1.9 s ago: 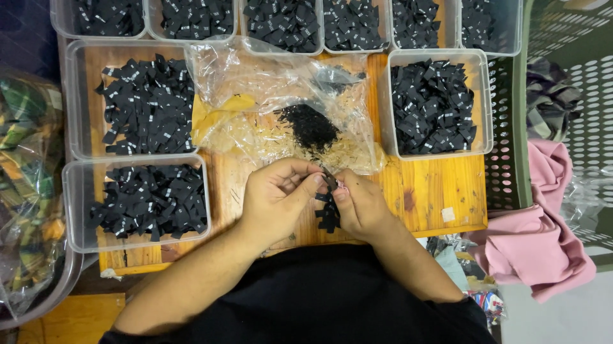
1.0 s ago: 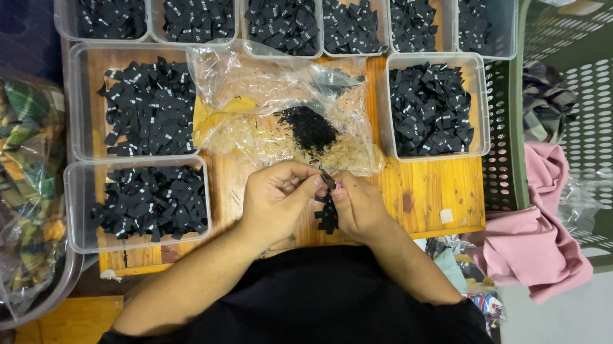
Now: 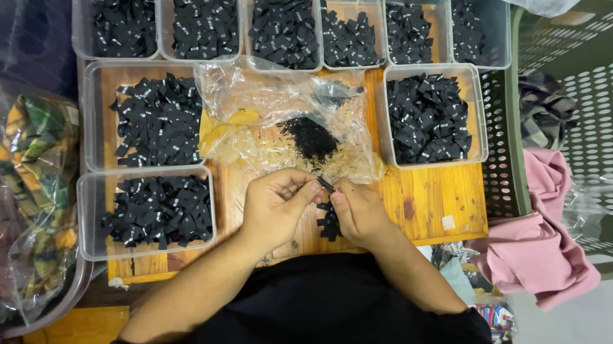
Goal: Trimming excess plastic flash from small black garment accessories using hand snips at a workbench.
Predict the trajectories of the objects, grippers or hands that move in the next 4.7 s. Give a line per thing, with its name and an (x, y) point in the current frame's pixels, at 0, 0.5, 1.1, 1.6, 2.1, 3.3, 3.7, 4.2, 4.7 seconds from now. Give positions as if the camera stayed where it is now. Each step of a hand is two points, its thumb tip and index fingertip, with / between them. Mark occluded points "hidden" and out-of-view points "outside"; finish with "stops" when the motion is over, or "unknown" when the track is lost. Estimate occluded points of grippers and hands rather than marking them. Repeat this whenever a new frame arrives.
pink-handled thread snips: (331, 189) (331, 188) (334, 179) (345, 181) (348, 184) (351, 194) (347, 197) (353, 194) (355, 188)
left hand: (317, 184)/(319, 180) (318, 185)/(321, 182) (311, 178)/(316, 172) (295, 170)/(315, 166) (312, 188)/(318, 167) (325, 53)/(337, 44) (317, 52)/(345, 46) (344, 88)/(363, 79) (300, 216)/(310, 208)
right hand: (338, 192)/(334, 199) (336, 191)/(333, 197) (344, 181)/(335, 199) (357, 179)/(343, 202) (359, 182)/(346, 203) (358, 197)/(347, 207) (356, 202)/(346, 210) (359, 201)/(349, 212) (361, 199)/(344, 201)

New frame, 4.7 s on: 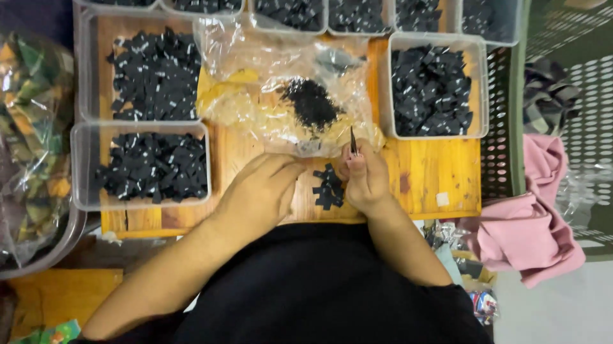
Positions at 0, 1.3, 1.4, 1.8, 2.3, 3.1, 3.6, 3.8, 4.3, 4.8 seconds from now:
pink-handled thread snips: (353, 151) (350, 156) (350, 156) (360, 153) (362, 149) (346, 153) (334, 154) stops
small black label with white print: hidden (319, 158) (321, 159) (333, 155) (335, 150) (325, 140) (323, 142) stops
left hand: (297, 174)/(308, 167) (309, 161)/(315, 143) (312, 160)/(318, 143) (328, 159)/(332, 150) (330, 155)/(333, 147) (319, 142)/(323, 134) (318, 141)/(321, 134) (319, 143)/(323, 137) (321, 147)/(323, 143) (322, 146)/(324, 145)
right hand: (359, 161)/(342, 166) (327, 161)/(326, 153) (328, 161)/(327, 155) (336, 155)/(336, 152) (341, 150)/(340, 149) (357, 153)/(336, 162) (337, 156)/(330, 157) (338, 156)/(330, 159) (337, 159)/(330, 162) (338, 159)/(330, 165)

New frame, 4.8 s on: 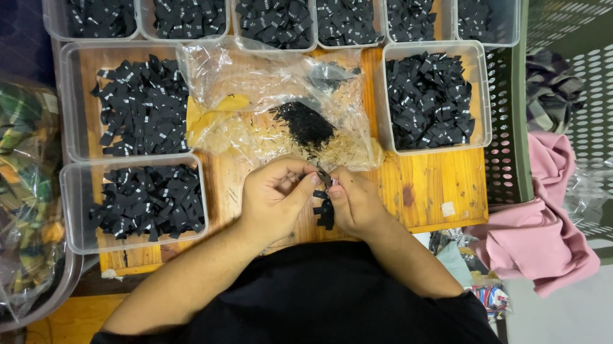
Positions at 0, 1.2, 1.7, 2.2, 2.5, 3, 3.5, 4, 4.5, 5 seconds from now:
pink-handled thread snips: (330, 181) (325, 175) (324, 171) (343, 168) (348, 171) (359, 174) (354, 176) (355, 173) (350, 173) (331, 173)
small black label with white print: (319, 175) (313, 168) (313, 164) (312, 157) (310, 161) (327, 174) (324, 175) (322, 171) (320, 173) (316, 165)
left hand: (316, 176)/(318, 174) (308, 167)/(311, 165) (307, 164)/(310, 164) (309, 164)/(312, 148) (309, 168)/(314, 144) (322, 180)/(327, 163) (320, 178)/(327, 169) (312, 171)/(317, 161) (321, 176)/(324, 166) (310, 167)/(315, 163)
right hand: (335, 184)/(327, 188) (332, 178)/(326, 186) (330, 175)/(326, 185) (356, 168)/(338, 186) (339, 176)/(339, 177) (333, 170)/(334, 166) (331, 173)/(330, 167) (329, 174)/(329, 166) (327, 173)/(328, 170) (335, 177)/(326, 179)

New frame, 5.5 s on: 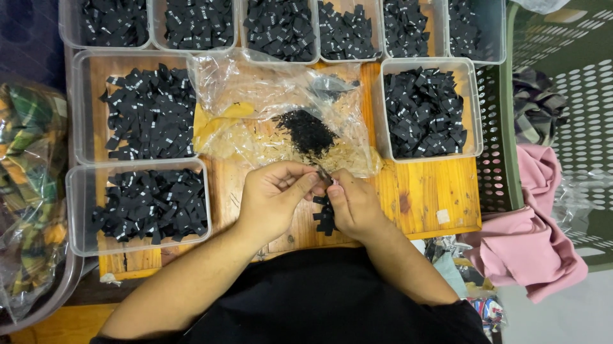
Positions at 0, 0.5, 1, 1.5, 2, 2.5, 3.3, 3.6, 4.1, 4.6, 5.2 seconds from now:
pink-handled thread snips: (330, 181) (351, 176) (359, 179) (355, 186) (354, 190) (371, 188) (368, 187) (368, 184) (359, 182) (348, 186) (352, 187)
small black label with white print: (320, 174) (321, 172) (346, 179) hidden hidden hidden hidden hidden hidden hidden hidden
small black label with white print: hidden hidden hidden hidden hidden hidden hidden hidden (324, 194) (318, 192) (307, 209)
left hand: (314, 175)/(318, 170) (308, 176)/(318, 161) (333, 173)/(346, 167) (317, 28)/(337, 32) (312, 35)/(345, 26) (331, 126)/(342, 136) (325, 211)/(326, 210) (314, 196)/(318, 184) (310, 188)/(316, 179) (308, 186)/(313, 177) (309, 192)/(313, 175)
right hand: (335, 184)/(327, 184) (362, 178)/(340, 187) (366, 187)/(348, 186) (358, 194)/(344, 193) (355, 199)/(344, 192) (376, 197)/(355, 194) (376, 197)/(352, 190) (368, 194)/(352, 190) (341, 184)/(343, 184) (321, 189)/(325, 182) (327, 192)/(325, 187)

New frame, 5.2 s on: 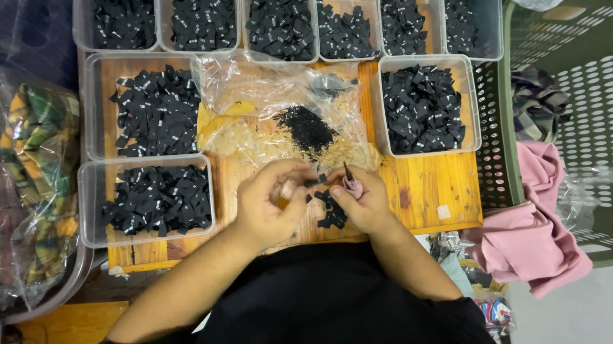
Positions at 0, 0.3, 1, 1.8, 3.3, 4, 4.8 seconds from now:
pink-handled thread snips: (351, 181) (357, 179) (347, 178) (329, 186) (327, 184) (326, 184) (330, 179)
left hand: (308, 184)/(312, 167) (321, 187)/(321, 169) (311, 178)/(314, 167) (309, 181)/(311, 175) (310, 180)/(311, 176) (315, 180)/(314, 181) (309, 176)/(313, 171)
right hand: (327, 185)/(325, 180) (330, 183)/(330, 178) (351, 181)/(330, 177) (331, 191)/(324, 189) (330, 187)/(325, 190) (330, 187)/(326, 190) (336, 178)/(330, 185)

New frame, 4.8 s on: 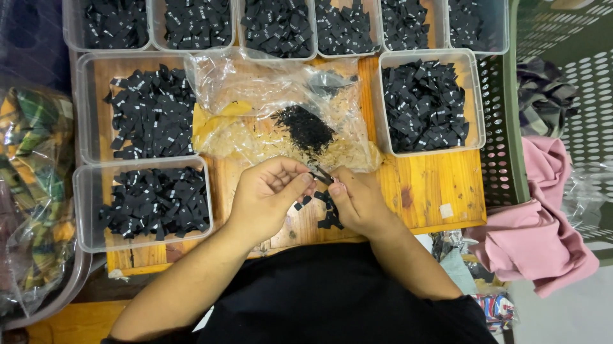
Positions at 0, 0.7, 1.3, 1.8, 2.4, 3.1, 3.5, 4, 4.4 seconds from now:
pink-handled thread snips: (329, 180) (328, 185) (329, 181) (327, 184) (327, 184) (349, 173) (351, 179) stops
small black label with white print: (313, 173) (314, 179) (315, 176) (313, 179) (312, 179) (311, 170) (309, 175) (325, 179) (326, 180)
left hand: (308, 178)/(312, 173) (312, 183)/(315, 177) (310, 182)/(312, 176) (311, 184)/(313, 179) (310, 184)/(312, 182) (307, 179)/(311, 159) (309, 180)/(314, 162) (319, 182)/(317, 170) (323, 185)/(324, 177)
right hand: (336, 179)/(330, 185) (332, 187)/(326, 192) (335, 183)/(330, 189) (331, 187)/(327, 191) (331, 186)/(327, 191) (359, 175)/(343, 185) (333, 184)/(337, 180) (329, 182)/(329, 180) (329, 181)/(329, 179)

